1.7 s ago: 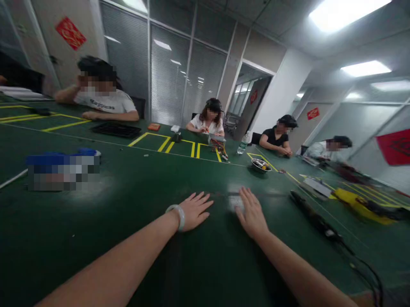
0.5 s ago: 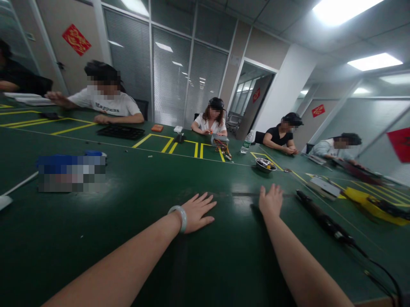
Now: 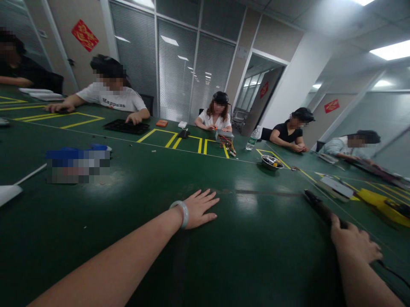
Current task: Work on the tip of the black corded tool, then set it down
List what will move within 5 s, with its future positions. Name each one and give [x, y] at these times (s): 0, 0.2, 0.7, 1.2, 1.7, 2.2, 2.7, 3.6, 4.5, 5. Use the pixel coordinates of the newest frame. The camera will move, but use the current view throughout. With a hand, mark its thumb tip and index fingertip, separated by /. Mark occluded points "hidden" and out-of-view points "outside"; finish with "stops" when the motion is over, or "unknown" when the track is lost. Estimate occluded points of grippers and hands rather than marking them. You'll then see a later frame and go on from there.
black corded electric screwdriver: [328, 215] [325, 213] [278, 199] [172, 194] [174, 194] [176, 197] [184, 194] stops

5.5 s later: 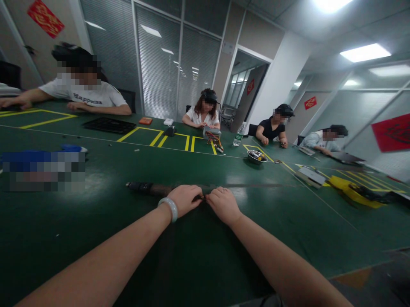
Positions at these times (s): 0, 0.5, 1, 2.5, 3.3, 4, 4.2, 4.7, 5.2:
black corded electric screwdriver: [165, 191] [165, 191] [247, 187] [295, 201] [295, 201] [297, 203] [298, 203] [298, 202] [245, 187]
left hand: [201, 201]/[201, 198] [204, 200]/[205, 183] [200, 196]/[202, 179] [196, 221]/[210, 205] [200, 216]/[209, 199] unknown
right hand: [208, 200]/[209, 201] [207, 198]/[207, 197] [277, 200]/[278, 201] [181, 226]/[181, 195] [184, 224]/[183, 194] [289, 190]/[300, 197] [290, 191]/[298, 199] [314, 204]/[314, 213] [263, 186]/[262, 194]

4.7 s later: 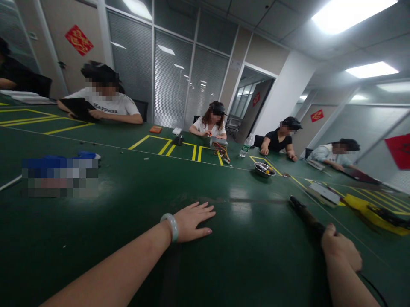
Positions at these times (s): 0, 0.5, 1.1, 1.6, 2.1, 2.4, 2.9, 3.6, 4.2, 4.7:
black corded electric screwdriver: [313, 223] [256, 204] [191, 204] [179, 205] [181, 209] [184, 205] [176, 208] [175, 208] [179, 208] [178, 208]
left hand: [210, 233]/[218, 214] [215, 220]/[219, 202] [206, 216]/[209, 192] [202, 217]/[205, 205] [200, 220]/[204, 206] [206, 216]/[211, 198] [201, 216]/[208, 206] [207, 215]/[211, 210] stops
right hand: [331, 226]/[332, 237] [274, 204]/[272, 212] [224, 214]/[227, 202] [241, 201]/[237, 201] [236, 202]/[232, 202] [225, 206]/[223, 206] [221, 212]/[219, 212] [219, 209]/[218, 210] [217, 214]/[217, 214] [217, 214]/[217, 214]

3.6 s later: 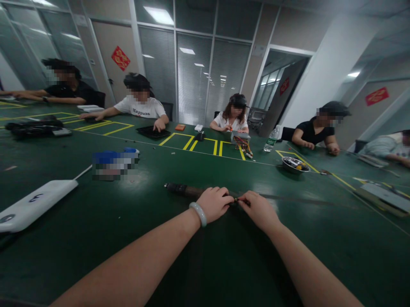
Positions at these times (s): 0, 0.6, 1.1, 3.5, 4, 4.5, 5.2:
black corded electric screwdriver: [199, 194] [204, 195] [202, 194] [333, 217] stops
right hand: [242, 202]/[241, 203] [240, 207]/[239, 207] [240, 206]/[240, 207] [338, 231]/[360, 216] [202, 231]/[199, 202] [219, 225]/[213, 199] [220, 225]/[214, 200]

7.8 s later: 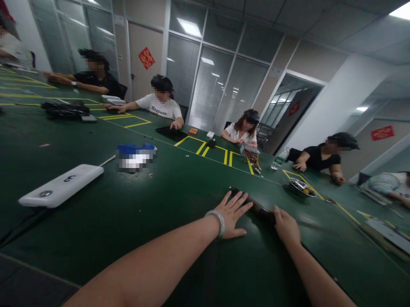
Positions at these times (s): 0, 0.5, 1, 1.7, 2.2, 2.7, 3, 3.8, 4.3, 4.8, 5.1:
black corded electric screwdriver: [256, 207] [222, 201] [225, 201] [232, 203] [234, 203] [234, 203] [229, 200] [234, 204] [232, 202] [229, 201] [227, 201]
left hand: [248, 234]/[251, 203] [243, 218]/[246, 200] [242, 216]/[245, 201] [244, 215]/[246, 203] [242, 215]/[248, 204] [242, 215]/[248, 205] [238, 212]/[242, 203] [241, 219]/[243, 212] [243, 218]/[242, 214] stops
right hand: [275, 209]/[271, 213] [243, 216]/[241, 204] [265, 244]/[266, 237] [264, 212]/[265, 212] [257, 220]/[258, 220] [260, 218]/[262, 219] [256, 222]/[258, 222] [250, 225]/[252, 223] [249, 221]/[252, 221] [247, 221]/[249, 221] [245, 221]/[247, 221]

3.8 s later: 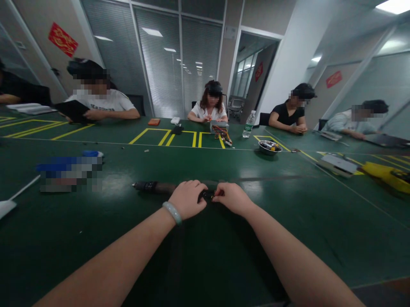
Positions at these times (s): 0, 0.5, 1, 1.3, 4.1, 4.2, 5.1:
black corded electric screwdriver: [172, 189] [169, 188] [167, 188] [164, 189] hidden [318, 192] [318, 192]
left hand: [203, 197]/[207, 190] [205, 196]/[206, 192] [205, 196]/[206, 193] [205, 196]/[206, 194] [200, 211]/[203, 215] [201, 205]/[208, 204] [203, 196]/[203, 181]

